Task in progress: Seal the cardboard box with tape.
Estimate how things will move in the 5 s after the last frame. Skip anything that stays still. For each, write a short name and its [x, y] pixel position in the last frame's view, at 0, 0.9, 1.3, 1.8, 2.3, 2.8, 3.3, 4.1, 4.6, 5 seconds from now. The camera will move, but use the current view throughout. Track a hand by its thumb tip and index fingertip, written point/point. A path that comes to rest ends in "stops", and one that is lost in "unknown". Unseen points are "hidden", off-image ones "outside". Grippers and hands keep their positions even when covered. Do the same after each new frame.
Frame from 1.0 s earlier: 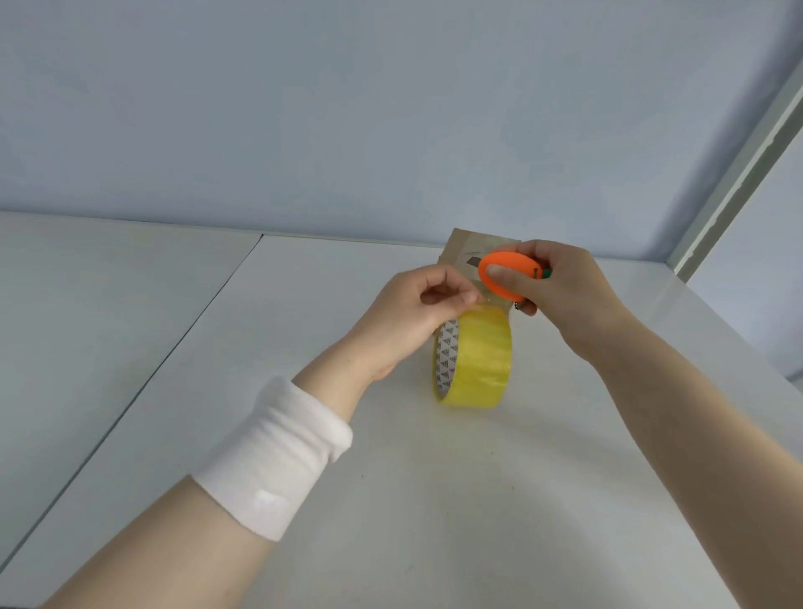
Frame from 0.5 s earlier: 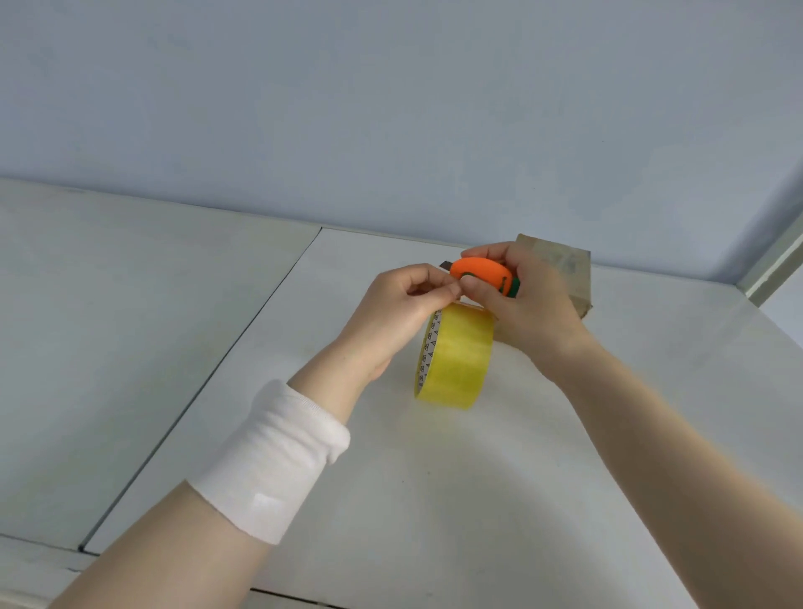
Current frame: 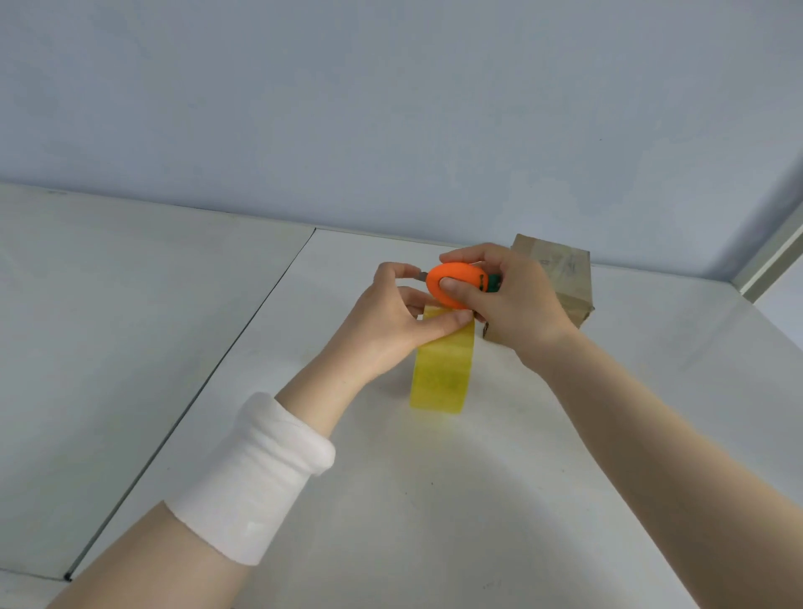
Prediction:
yellow tape roll: [443, 362] [418, 338] [384, 317] [408, 279] stops
orange carrot-shaped cutter: [458, 283] [443, 279] [410, 277] [438, 287] stops
small taped cardboard box: [550, 283] [532, 310] [560, 340] [664, 404] [666, 405] [630, 393] [630, 393] [630, 393] [630, 393] [603, 374]
left hand: [469, 314]/[423, 270] [422, 279]/[408, 282] [398, 253]/[370, 247] [642, 339]/[633, 316] [584, 291]/[545, 265] [581, 302]/[547, 258] [611, 328]/[607, 287] [620, 287]/[632, 244] [607, 313]/[597, 277] [559, 295]/[508, 313]
right hand: [438, 277]/[441, 256] [498, 249]/[508, 221] [596, 383]/[566, 318] [702, 353]/[666, 315] [749, 350]/[669, 334] [698, 326]/[695, 303] [627, 336]/[620, 294] [664, 314]/[665, 258] [607, 320]/[598, 278] [651, 333]/[613, 348]

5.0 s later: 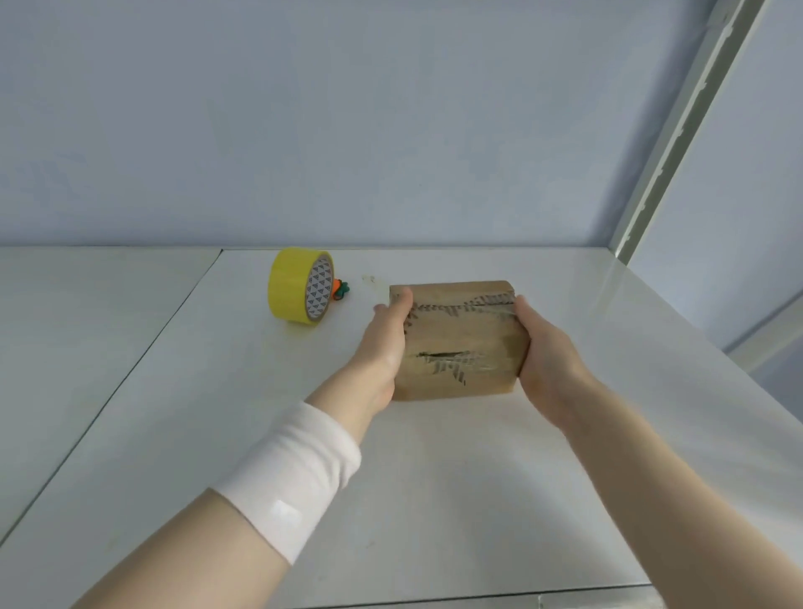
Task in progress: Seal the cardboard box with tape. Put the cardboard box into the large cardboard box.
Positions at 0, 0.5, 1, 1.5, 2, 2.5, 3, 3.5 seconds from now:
small taped cardboard box: [455, 340] [503, 313] [624, 576] hidden hidden outside outside outside
left hand: [416, 278]/[401, 302] [460, 279]/[449, 257] [533, 463]/[518, 328] unknown
right hand: [505, 299]/[476, 318] [556, 302]/[530, 269] outside/[718, 427] unknown

